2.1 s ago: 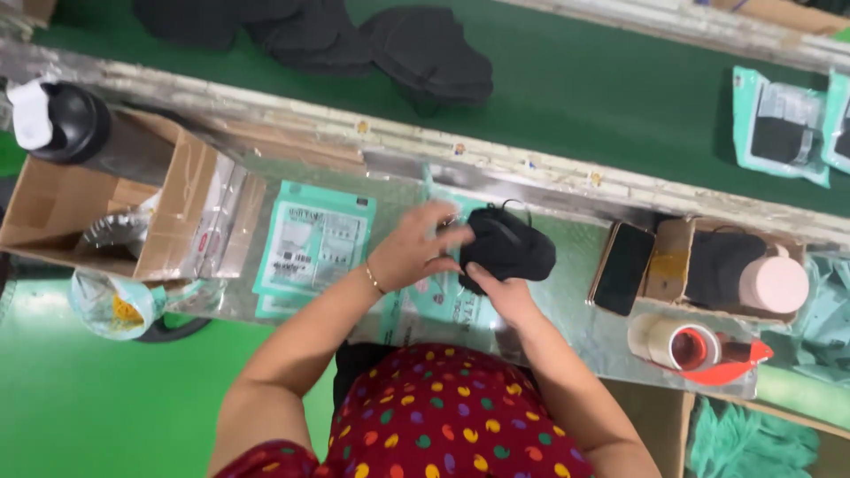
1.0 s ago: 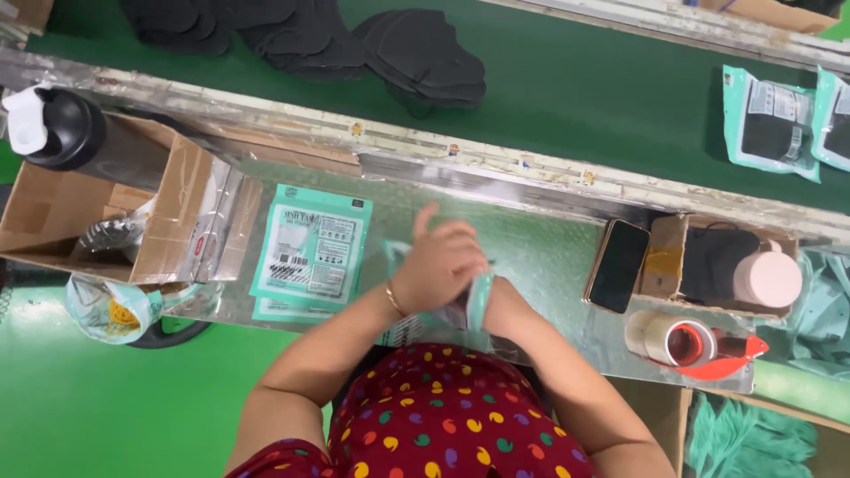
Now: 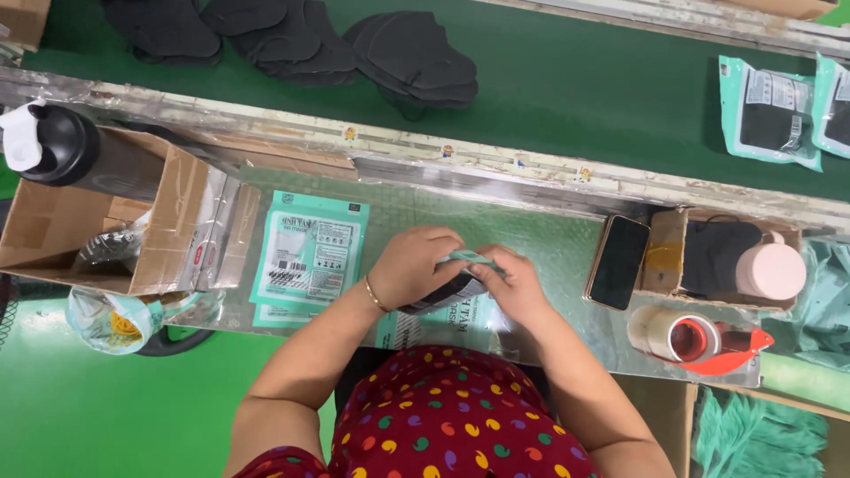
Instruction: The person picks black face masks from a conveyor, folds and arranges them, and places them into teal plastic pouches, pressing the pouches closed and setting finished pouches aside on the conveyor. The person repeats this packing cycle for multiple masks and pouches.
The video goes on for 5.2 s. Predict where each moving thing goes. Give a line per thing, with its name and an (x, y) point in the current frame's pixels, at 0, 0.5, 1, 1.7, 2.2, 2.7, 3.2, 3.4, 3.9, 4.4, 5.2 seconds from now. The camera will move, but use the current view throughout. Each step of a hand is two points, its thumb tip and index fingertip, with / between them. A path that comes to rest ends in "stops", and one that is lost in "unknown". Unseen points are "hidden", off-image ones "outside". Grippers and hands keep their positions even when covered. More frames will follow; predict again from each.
stack of black face masks: (445, 291) (448, 273) (771, 94) stops
teal plastic pouch: (449, 280) (454, 264) (761, 80) stops
stack of black face masks: (414, 60) (414, 60) (411, 40) (463, 252) (488, 247) (498, 231) (479, 258) (477, 252) (446, 297) (430, 300) (512, 184)
teal plastic pouch: (309, 251) (309, 251) (309, 251) (309, 251) (301, 248) (399, 218) (407, 261) (415, 262) (423, 285) (433, 294) (520, 194)
left hand: (464, 267)/(459, 255) (458, 243)/(453, 234) (423, 80)/(418, 48) (448, 269)/(449, 220) (337, 210)/(319, 204) (419, 272)/(426, 264) (425, 225)/(421, 216) (437, 226)/(433, 221) (461, 253)/(460, 249) (454, 265)/(450, 260) (428, 142)/(419, 116)
right hand: (475, 266)/(472, 259) (484, 267)/(493, 264) (553, 233)/(552, 215) (468, 279)/(489, 234) (487, 272)/(489, 254) (479, 256)/(478, 246) (455, 280)/(456, 257) (453, 282)/(456, 255) (447, 293)/(449, 287) (464, 267)/(463, 260) (545, 231)/(539, 229)

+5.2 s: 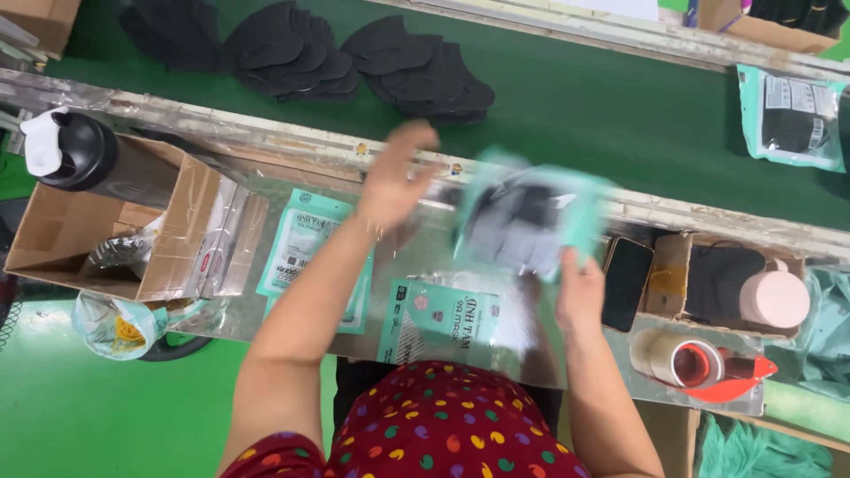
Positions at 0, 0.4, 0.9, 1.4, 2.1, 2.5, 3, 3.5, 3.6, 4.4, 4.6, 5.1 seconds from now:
stack of black face masks: (521, 208) (643, 127) stops
teal plastic pouch: (529, 219) (649, 115) stops
stack of black face masks: (418, 72) (438, 97) (483, 265) (475, 285) (493, 261) (495, 270) (464, 285) (438, 316) (425, 302) (432, 319) (436, 308) (631, 149)
teal plastic pouch: (308, 246) (308, 246) (308, 246) (308, 246) (386, 224) (420, 278) (412, 292) (420, 295) (410, 288) (436, 311) (443, 301) (614, 140)
left hand: (439, 165)/(432, 141) (441, 141)/(448, 113) (450, 277)/(465, 235) (408, 258)/(419, 234) (417, 271)/(429, 264) (443, 273)/(445, 247) (441, 253)/(436, 248) (454, 264)/(456, 265) (444, 253)/(445, 251) (451, 282)/(448, 273) (450, 279)/(442, 267) (450, 132)/(427, 75)
right hand: (551, 255)/(544, 252) (525, 271)/(550, 244) (474, 293)/(527, 233) (466, 290)/(469, 257) (470, 288)/(476, 264) (466, 292)/(467, 270) (456, 305)/(455, 288) (442, 309)/(441, 301) (443, 306)/(440, 297) (466, 288)/(469, 282) (468, 289)/(477, 285) (549, 255)/(541, 241)

